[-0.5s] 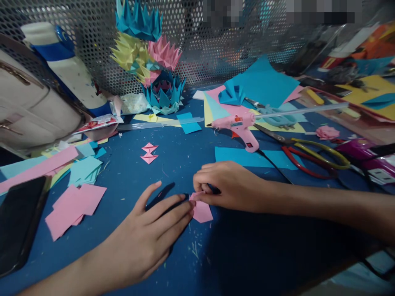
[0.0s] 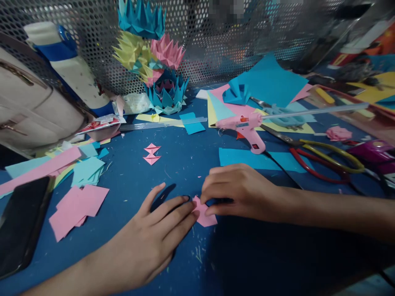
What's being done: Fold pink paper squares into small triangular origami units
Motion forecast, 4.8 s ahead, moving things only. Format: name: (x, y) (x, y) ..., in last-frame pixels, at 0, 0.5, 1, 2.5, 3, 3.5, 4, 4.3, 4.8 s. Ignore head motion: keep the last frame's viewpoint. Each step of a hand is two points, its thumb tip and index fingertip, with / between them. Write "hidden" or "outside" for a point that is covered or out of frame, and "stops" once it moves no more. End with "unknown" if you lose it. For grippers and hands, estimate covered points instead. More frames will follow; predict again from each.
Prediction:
left hand: (183, 243)/(201, 214) (182, 244)/(200, 214) (183, 244)/(201, 214) (185, 240)/(198, 215) (186, 239)/(201, 212) (183, 233)/(201, 209) (185, 238)/(204, 208) (192, 222)/(205, 211) (199, 205)/(198, 206)
right hand: (204, 211)/(205, 204) (210, 209)/(204, 206) (207, 209)/(208, 205) (219, 206)/(212, 211) (220, 206)/(212, 214) (211, 205)/(201, 197) (222, 210)/(234, 214) (223, 215)/(224, 213) (213, 195)/(213, 197)

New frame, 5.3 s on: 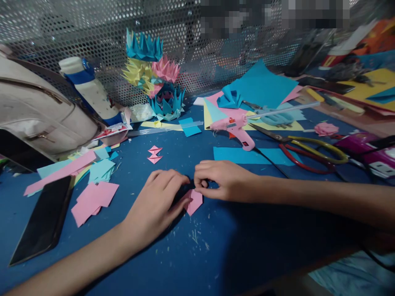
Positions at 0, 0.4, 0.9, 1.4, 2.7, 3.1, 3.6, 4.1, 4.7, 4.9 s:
left hand: (190, 196)/(192, 193) (190, 228)/(195, 207) (188, 227)/(195, 207) (187, 224)/(194, 206) (186, 228)/(196, 205) (186, 225)/(197, 203) (186, 225)/(197, 203) (183, 226)/(193, 214) stops
right hand: (199, 189)/(205, 191) (199, 191)/(208, 195) (197, 194)/(200, 197) (195, 199)/(197, 198) (199, 195)/(200, 200) (195, 191)/(195, 196) (195, 190)/(196, 194) (199, 197)/(196, 201) (203, 205)/(198, 199) (202, 205)/(196, 195)

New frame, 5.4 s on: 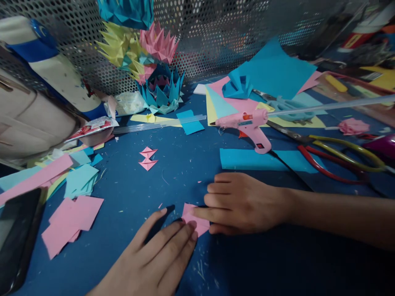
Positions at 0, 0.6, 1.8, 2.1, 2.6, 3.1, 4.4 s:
small pink origami paper: (196, 220) (196, 223) (195, 231) (196, 238) stops
left hand: (188, 261)/(198, 239) (175, 248)/(196, 222) (191, 281)/(206, 257) (184, 289)/(204, 258) (187, 275)/(199, 245) (182, 265)/(197, 242) (182, 263)/(195, 240)
right hand: (208, 230)/(195, 212) (211, 236)/(203, 224) (192, 215)/(185, 207) (199, 217)/(199, 220) (198, 214)/(198, 214) (202, 221)/(200, 221) (208, 219)/(200, 220)

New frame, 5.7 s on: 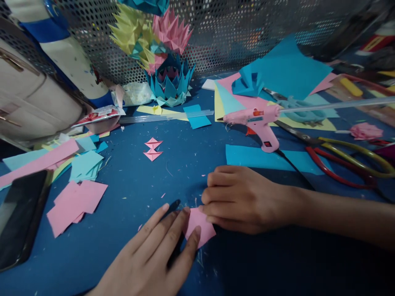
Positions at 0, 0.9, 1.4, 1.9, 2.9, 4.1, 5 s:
small pink origami paper: (199, 226) (202, 231) (203, 229) (205, 227) (206, 227) (204, 230) (206, 217)
left hand: (183, 251)/(197, 232) (183, 261)/(198, 239) (185, 256)/(195, 237) (187, 260)/(198, 236) (191, 268)/(201, 237) (190, 264)/(199, 237) (196, 266)/(203, 229)
right hand: (206, 216)/(211, 212) (199, 212)/(198, 212) (205, 214)/(206, 216) (215, 214)/(228, 218) (202, 203)/(202, 207) (202, 213)/(201, 213) (211, 198)/(212, 200)

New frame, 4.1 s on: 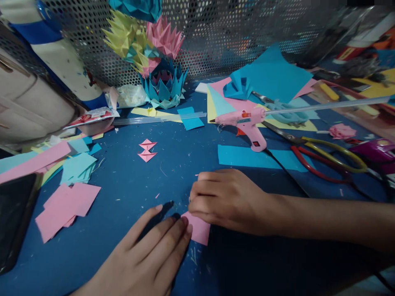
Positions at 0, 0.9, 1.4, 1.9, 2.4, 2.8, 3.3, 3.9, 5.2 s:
small pink origami paper: (197, 227) (199, 214) (199, 212) stops
left hand: (183, 261)/(192, 235) (189, 263)/(196, 226) (180, 252)/(192, 218) (192, 260)/(194, 218) (187, 259)/(194, 218) (177, 256)/(192, 216) (173, 275)/(191, 214) (179, 279)/(191, 215) (190, 281)/(192, 213)
right hand: (195, 211)/(195, 211) (204, 196)/(205, 199) (199, 192)/(198, 196) (197, 192)/(199, 195) (198, 193)/(199, 196) (198, 193)/(199, 196) (198, 193)/(198, 195) (198, 193)/(197, 195) (204, 192)/(198, 193)

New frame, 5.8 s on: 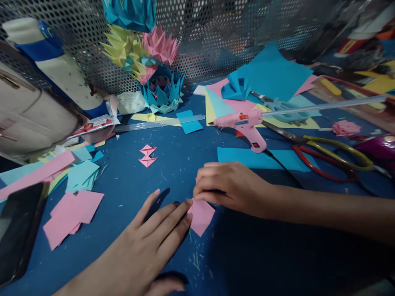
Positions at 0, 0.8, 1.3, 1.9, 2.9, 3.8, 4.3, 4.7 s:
small pink origami paper: (201, 216) (199, 218) (199, 217) (200, 216) (201, 227) (204, 231) (201, 230) (197, 226)
left hand: (189, 288)/(193, 219) (188, 277)/(192, 221) (188, 281)/(191, 217) (187, 281)/(192, 217) (183, 273)/(194, 226) (199, 285)/(205, 244) unknown
right hand: (195, 198)/(198, 199) (193, 203)/(196, 203) (203, 210)/(207, 208) (209, 200)/(210, 204) (207, 209)/(219, 213) (213, 223)/(202, 225) (212, 221)/(209, 221) (213, 223)/(213, 219)

